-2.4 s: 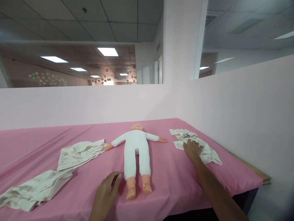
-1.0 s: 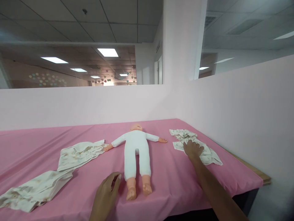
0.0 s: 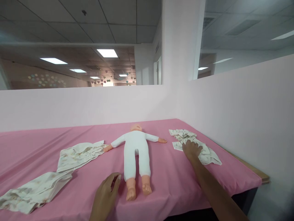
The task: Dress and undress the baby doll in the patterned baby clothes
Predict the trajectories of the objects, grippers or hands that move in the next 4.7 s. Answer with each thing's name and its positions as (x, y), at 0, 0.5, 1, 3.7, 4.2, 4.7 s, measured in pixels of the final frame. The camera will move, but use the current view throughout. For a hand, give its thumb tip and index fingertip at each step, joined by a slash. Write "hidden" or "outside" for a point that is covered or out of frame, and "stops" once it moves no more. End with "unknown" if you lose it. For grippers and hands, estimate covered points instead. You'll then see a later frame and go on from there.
cream patterned long-sleeved baby shirt: (79, 155) (79, 155) (79, 155) (76, 133) (106, 157) (106, 186)
left hand: (118, 176)/(121, 176) (118, 176)/(121, 177) (119, 175)/(121, 176) (66, 111)/(68, 108) (96, 112)/(92, 116) (108, 133)/(102, 146)
right hand: (184, 143)/(188, 143) (184, 143)/(188, 143) (184, 143)/(188, 143) (185, 141)/(189, 141) (130, 139)/(134, 125) (121, 174)/(114, 166)

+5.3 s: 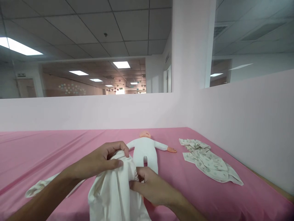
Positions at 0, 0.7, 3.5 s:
cream patterned long-sleeved baby shirt: (116, 190) (128, 197) (99, 188)
left hand: (124, 162)/(125, 158) (117, 167)/(107, 167) (84, 147)/(81, 152)
right hand: (129, 184)/(129, 187) (150, 177)/(151, 177) (143, 143)/(149, 151)

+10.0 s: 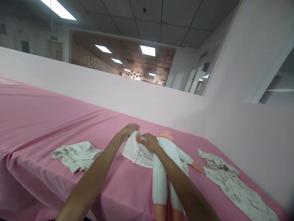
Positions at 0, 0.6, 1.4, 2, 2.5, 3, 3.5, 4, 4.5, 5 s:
baby doll with white cloth body: (167, 152) (166, 155) (172, 157) (162, 154) (163, 156) (161, 155) (163, 157) (164, 157) (166, 157) (162, 156)
cream patterned long-sleeved baby shirt: (138, 152) (147, 150) (148, 151) (150, 150) (188, 169) (194, 171) (195, 172) (184, 173) (188, 173) (195, 174)
left hand: (141, 129)/(140, 127) (145, 139)/(146, 133) (175, 166)/(174, 162) (183, 160)/(184, 154) (184, 152)/(183, 148) (182, 157)/(181, 150) (184, 157)/(183, 152) (187, 161)/(185, 154) (202, 159)/(194, 158) (193, 161)/(188, 160)
right hand: (140, 138)/(143, 137) (158, 132)/(156, 133) (189, 165)/(190, 172) (186, 167)/(185, 168) (190, 174)/(188, 175) (212, 168)/(208, 166) (222, 167)/(218, 165) (182, 159)/(182, 157) (194, 159)/(190, 158) (199, 157)/(196, 159)

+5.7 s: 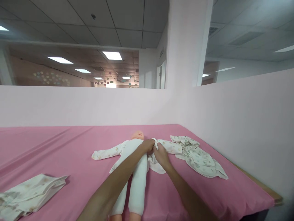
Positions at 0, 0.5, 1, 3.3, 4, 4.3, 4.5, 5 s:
cream patterned long-sleeved baby shirt: (156, 161) (153, 155) (147, 150) (127, 158) (128, 159) stops
left hand: (152, 150)/(154, 149) (129, 144)/(127, 147) (123, 155)/(121, 158) (132, 140)/(134, 140) (135, 140)/(136, 141) stops
right hand: (156, 145)/(155, 148) (151, 165)/(149, 163) (139, 167)/(136, 156) unknown

